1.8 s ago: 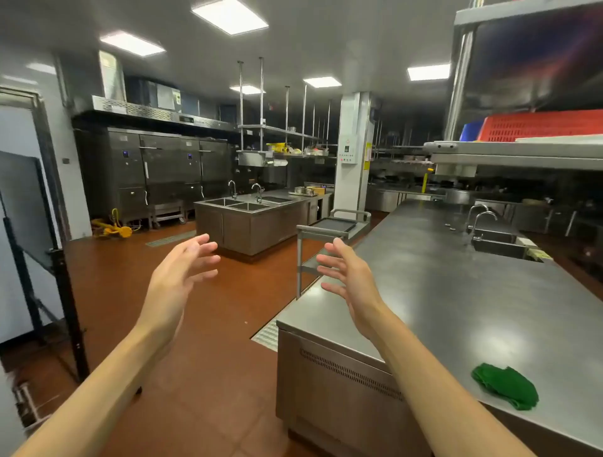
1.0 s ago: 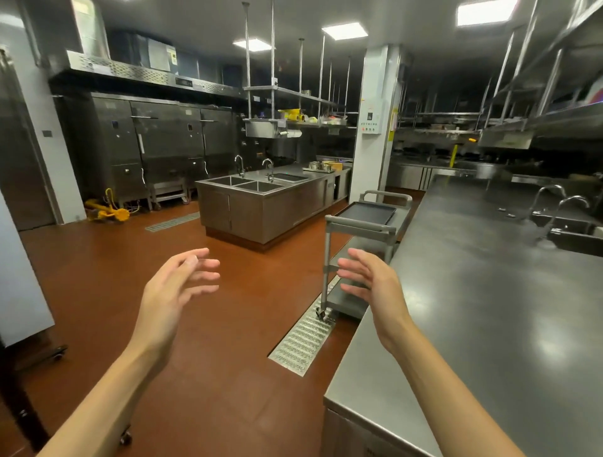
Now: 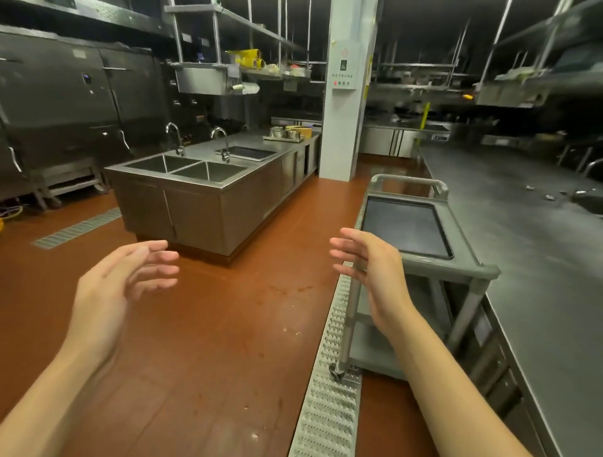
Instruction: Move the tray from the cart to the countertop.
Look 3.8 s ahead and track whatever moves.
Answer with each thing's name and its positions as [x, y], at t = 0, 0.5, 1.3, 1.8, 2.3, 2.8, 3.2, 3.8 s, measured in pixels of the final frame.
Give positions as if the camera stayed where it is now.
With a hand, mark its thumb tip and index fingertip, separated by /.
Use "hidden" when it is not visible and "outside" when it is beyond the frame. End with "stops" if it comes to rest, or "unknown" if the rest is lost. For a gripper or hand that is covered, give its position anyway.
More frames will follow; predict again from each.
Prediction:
left hand: [141, 245]/[166, 243] [236, 155]/[246, 158] [312, 134]/[315, 138] [361, 160]/[363, 162] [361, 208]/[365, 208] [359, 207]/[363, 204] [367, 201]/[379, 201] [367, 200]/[382, 202]
right hand: [351, 235]/[338, 233] [319, 172]/[318, 169] [343, 151]/[345, 152] [370, 178]/[372, 179] [361, 224]/[364, 227] [361, 224]/[364, 226] [362, 219]/[364, 217] [355, 227]/[372, 225]

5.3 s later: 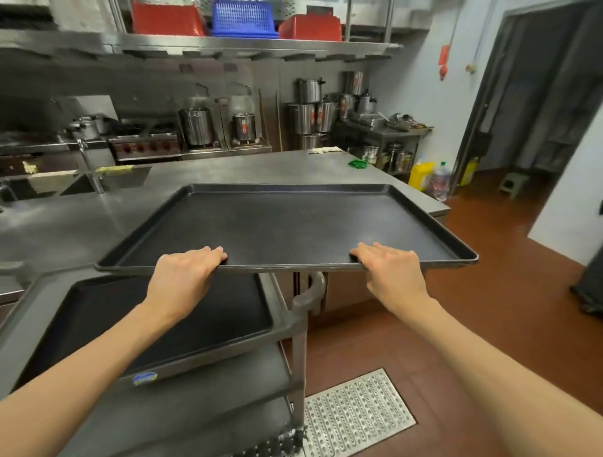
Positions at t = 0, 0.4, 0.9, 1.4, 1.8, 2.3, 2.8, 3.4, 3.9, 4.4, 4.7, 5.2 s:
shallow black baking tray: [288, 226] [367, 199] [385, 177] [355, 179] [340, 186] [333, 196] [327, 211] [327, 214] [297, 210] stops
left hand: [208, 262]/[220, 256] [301, 231]/[311, 222] [349, 195]/[348, 197] [331, 201]/[336, 194] [318, 204]/[324, 196] [315, 209]/[319, 202] [308, 228]/[314, 219] [327, 226]/[318, 225] [319, 170]/[321, 169] [326, 163]/[326, 161] [314, 188]/[304, 185] [144, 308]/[145, 294]
right hand: [379, 273]/[361, 263] [430, 240]/[418, 231] [428, 199]/[419, 197] [390, 192]/[386, 187] [377, 195]/[370, 190] [373, 203]/[363, 198] [362, 220]/[360, 213] [360, 221]/[357, 215] [347, 167]/[344, 171] [341, 145]/[337, 146] [317, 160]/[311, 162] [218, 215]/[209, 216]

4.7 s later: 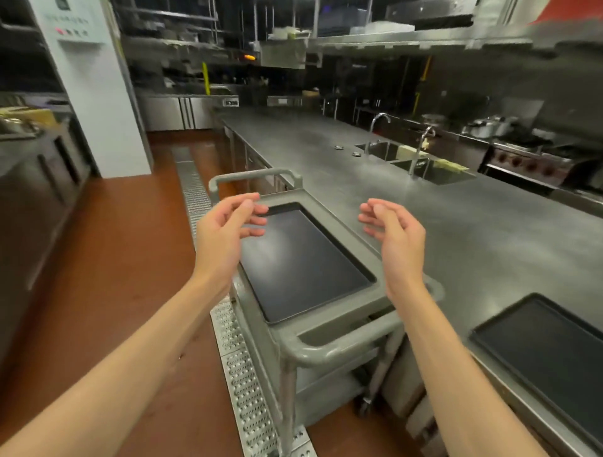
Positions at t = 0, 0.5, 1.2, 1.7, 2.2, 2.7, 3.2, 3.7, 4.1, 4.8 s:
deep black baking tray: [297, 261] [297, 261] [297, 261] [291, 260] [279, 255] [274, 250] [278, 232] [319, 219] [398, 304] outside
left hand: [247, 205]/[259, 199] [131, 178]/[143, 175] [231, 210]/[234, 209] [226, 253]/[244, 245] [212, 240]/[224, 239] [214, 225]/[233, 224] [224, 204]/[233, 206] [237, 185]/[250, 191] [286, 238]/[298, 245] [478, 374]/[517, 383]
right hand: [377, 211]/[366, 206] [228, 178]/[221, 173] [257, 224]/[260, 225] [240, 313]/[257, 303] [233, 310]/[238, 297] [233, 299]/[253, 278] [234, 276]/[250, 253] [259, 290]/[270, 260] outside/[339, 404] outside

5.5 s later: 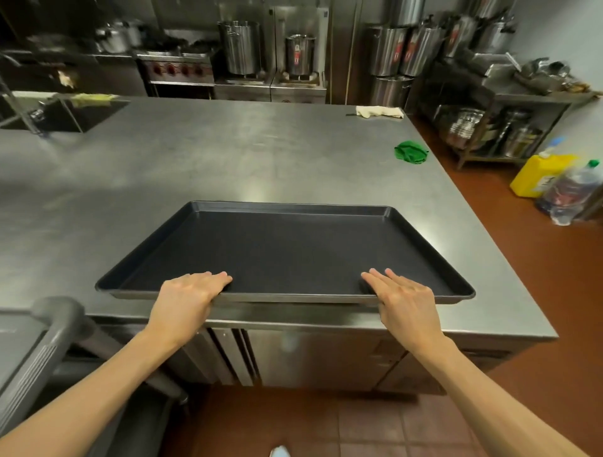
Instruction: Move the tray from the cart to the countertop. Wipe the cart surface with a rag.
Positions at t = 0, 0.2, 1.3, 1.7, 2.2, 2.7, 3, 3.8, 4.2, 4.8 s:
deep black baking tray: [288, 251] [288, 246] [286, 250] [284, 262] [283, 264] [290, 244] stops
left hand: [205, 299]/[223, 280] [213, 272]/[230, 255] [218, 269]/[237, 251] [238, 292]/[239, 278] [240, 295]/[236, 288] [243, 272]/[246, 268] [217, 194]/[226, 197] unknown
right hand: [385, 318]/[370, 283] [372, 289]/[356, 261] [353, 282]/[345, 259] [335, 301]/[345, 293] [329, 300]/[343, 291] [329, 273]/[333, 270] [322, 195]/[321, 192] [340, 297]/[320, 297] unknown

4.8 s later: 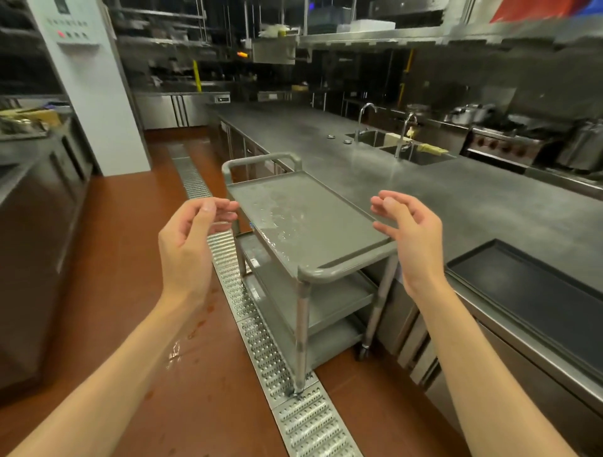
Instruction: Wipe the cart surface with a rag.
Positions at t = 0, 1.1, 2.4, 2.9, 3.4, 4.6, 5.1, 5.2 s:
left hand: [207, 203]/[229, 203] [404, 203]/[418, 199] unknown
right hand: [387, 198]/[380, 193] outside/[595, 245] unknown

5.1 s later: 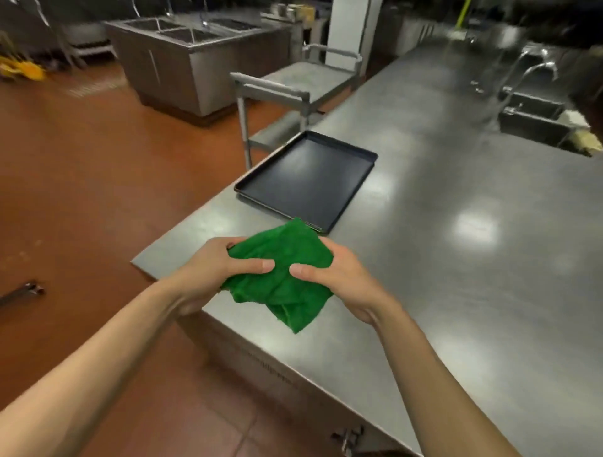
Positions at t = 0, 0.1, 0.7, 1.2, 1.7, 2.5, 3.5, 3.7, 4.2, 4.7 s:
green rag: [285, 271] [204, 258] outside outside [41, 28] [177, 17] [254, 73] [257, 77] [259, 80] [262, 85]
left hand: [278, 271]/[276, 254] [184, 253]/[193, 240] outside outside [22, 7]/[36, 12] [172, 9]/[180, 10] [257, 71]/[266, 74] [254, 79]/[264, 79] [256, 83]/[262, 83] [260, 85]/[262, 88]
right hand: [291, 273]/[293, 248] [210, 255]/[214, 236] outside outside [36, 15]/[55, 20] [179, 8]/[190, 14] [257, 72]/[262, 78] [258, 73]/[264, 78] [258, 76]/[261, 83] [261, 80]/[262, 86]

